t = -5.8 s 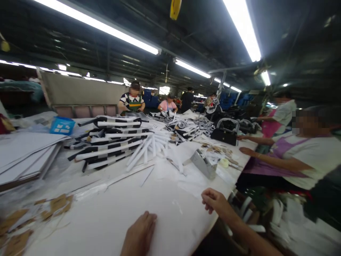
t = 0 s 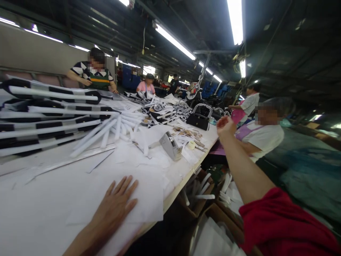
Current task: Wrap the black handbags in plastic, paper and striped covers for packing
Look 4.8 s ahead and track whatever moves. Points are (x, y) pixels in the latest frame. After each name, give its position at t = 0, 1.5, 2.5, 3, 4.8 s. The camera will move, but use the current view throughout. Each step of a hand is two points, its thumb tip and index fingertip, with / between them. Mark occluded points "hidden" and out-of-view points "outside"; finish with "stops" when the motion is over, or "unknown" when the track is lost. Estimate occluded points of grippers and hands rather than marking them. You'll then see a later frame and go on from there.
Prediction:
white wrapping sheet: (137, 199) (142, 187) stops
left hand: (133, 198)/(137, 182) (134, 180)/(136, 170) (136, 177)/(135, 166) (133, 178)/(135, 167) (93, 165)/(108, 154)
right hand: (221, 114)/(217, 118) (146, 175)/(147, 178) (178, 156)/(178, 157) unknown

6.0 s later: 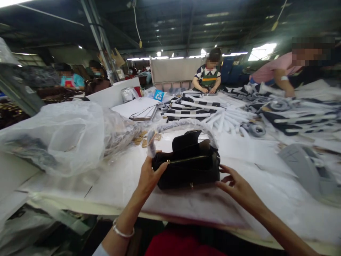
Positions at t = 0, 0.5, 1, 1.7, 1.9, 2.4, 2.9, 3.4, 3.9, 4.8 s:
black handbag: (188, 166) (180, 164) (188, 160) (198, 154) (198, 155) (196, 158) stops
small clear plastic sleeve: hidden hidden hidden (260, 175) (259, 171) (227, 210) (196, 205) (195, 214) (181, 208) (173, 212)
left hand: (163, 162)/(158, 153) (165, 175)/(154, 165) unknown
right hand: (217, 177)/(218, 163) (199, 178)/(200, 159) (203, 162)/(204, 154) (270, 182)/(269, 172) (268, 178)/(268, 176) (228, 196)/(226, 200) (210, 215)/(207, 208) (207, 198)/(205, 200) (200, 185)/(203, 185) (193, 186)/(193, 186)

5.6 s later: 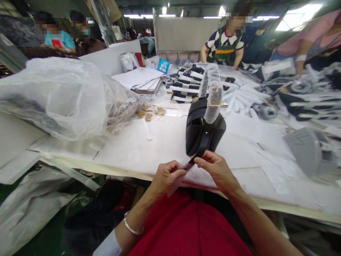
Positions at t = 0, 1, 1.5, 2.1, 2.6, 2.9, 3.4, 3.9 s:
black handbag: (205, 129) (206, 123) (203, 120) (201, 119) (202, 119) (200, 120) (201, 119) (204, 119)
small clear plastic sleeve: (179, 178) (199, 151) (198, 155) (199, 154) (202, 156) (200, 155) (200, 151) (202, 158)
left hand: (185, 172)/(183, 175) (196, 137)/(194, 141) (200, 141)/(195, 144) (199, 151)/(199, 136) (198, 149)/(201, 148) (201, 140)/(199, 146) (205, 141)/(200, 147) (211, 145)/(203, 150)
right hand: (195, 158)/(195, 160) (213, 144)/(207, 148) (201, 137)/(202, 144) (199, 135)/(203, 146) (203, 135)/(204, 142) (202, 136)/(202, 143) (206, 139)/(209, 144) (206, 140)/(205, 143)

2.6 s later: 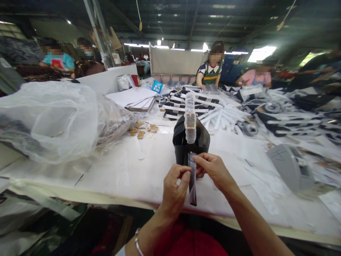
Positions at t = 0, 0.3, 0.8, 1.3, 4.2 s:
left hand: (188, 171)/(191, 169) (191, 160)/(190, 166) (195, 161)/(191, 167) (200, 166)/(194, 170) unknown
right hand: (192, 156)/(195, 163) (192, 156)/(193, 163) (196, 159)/(199, 165) (196, 160)/(195, 163) (321, 171)/(322, 177)

